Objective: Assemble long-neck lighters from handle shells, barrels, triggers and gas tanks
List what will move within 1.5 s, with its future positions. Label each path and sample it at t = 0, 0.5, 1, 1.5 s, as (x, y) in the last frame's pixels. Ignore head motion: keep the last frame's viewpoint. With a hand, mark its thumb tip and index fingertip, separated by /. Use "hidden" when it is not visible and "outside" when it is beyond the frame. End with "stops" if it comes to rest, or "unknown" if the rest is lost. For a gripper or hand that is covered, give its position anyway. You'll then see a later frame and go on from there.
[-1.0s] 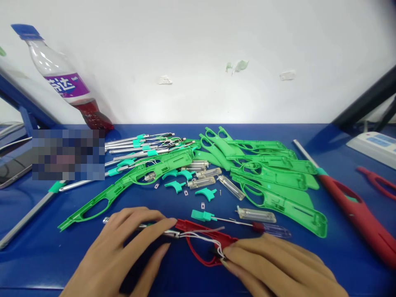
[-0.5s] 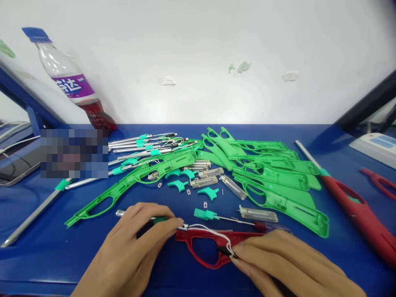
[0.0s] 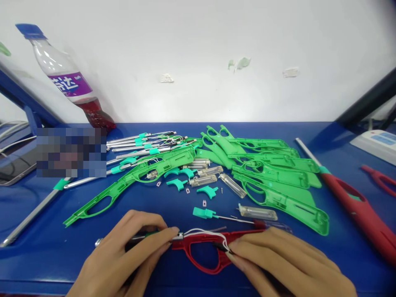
left hand: (159, 240)/(176, 231) (160, 248)/(176, 241) (162, 246)/(176, 241) (167, 244)/(176, 240)

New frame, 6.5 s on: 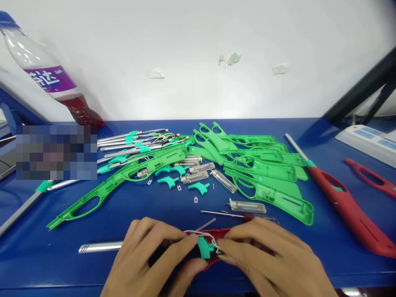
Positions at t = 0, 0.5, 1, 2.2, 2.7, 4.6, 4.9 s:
right hand: (234, 249)/(217, 252) (227, 252)/(221, 252) (234, 254)/(219, 252) (225, 260)/(217, 240) (231, 254)/(223, 244) (338, 222)/(326, 212) (279, 214)/(266, 207)

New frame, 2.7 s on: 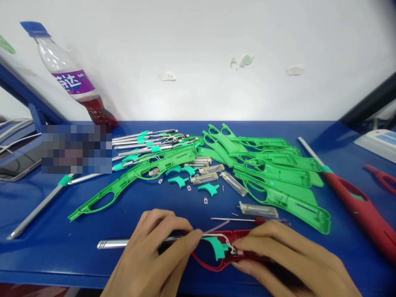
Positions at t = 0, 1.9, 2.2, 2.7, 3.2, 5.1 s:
metal barrel with white wires: (142, 242) hidden hidden hidden (111, 240) (111, 240)
clear gas tank: (259, 210) (259, 210) (259, 210) (250, 202) (271, 187) (246, 211)
right hand: (242, 258)/(233, 248) (359, 234)/(344, 222) (292, 221)/(278, 213) (245, 201)/(243, 204) (276, 191)/(268, 183) (256, 224)/(238, 208)

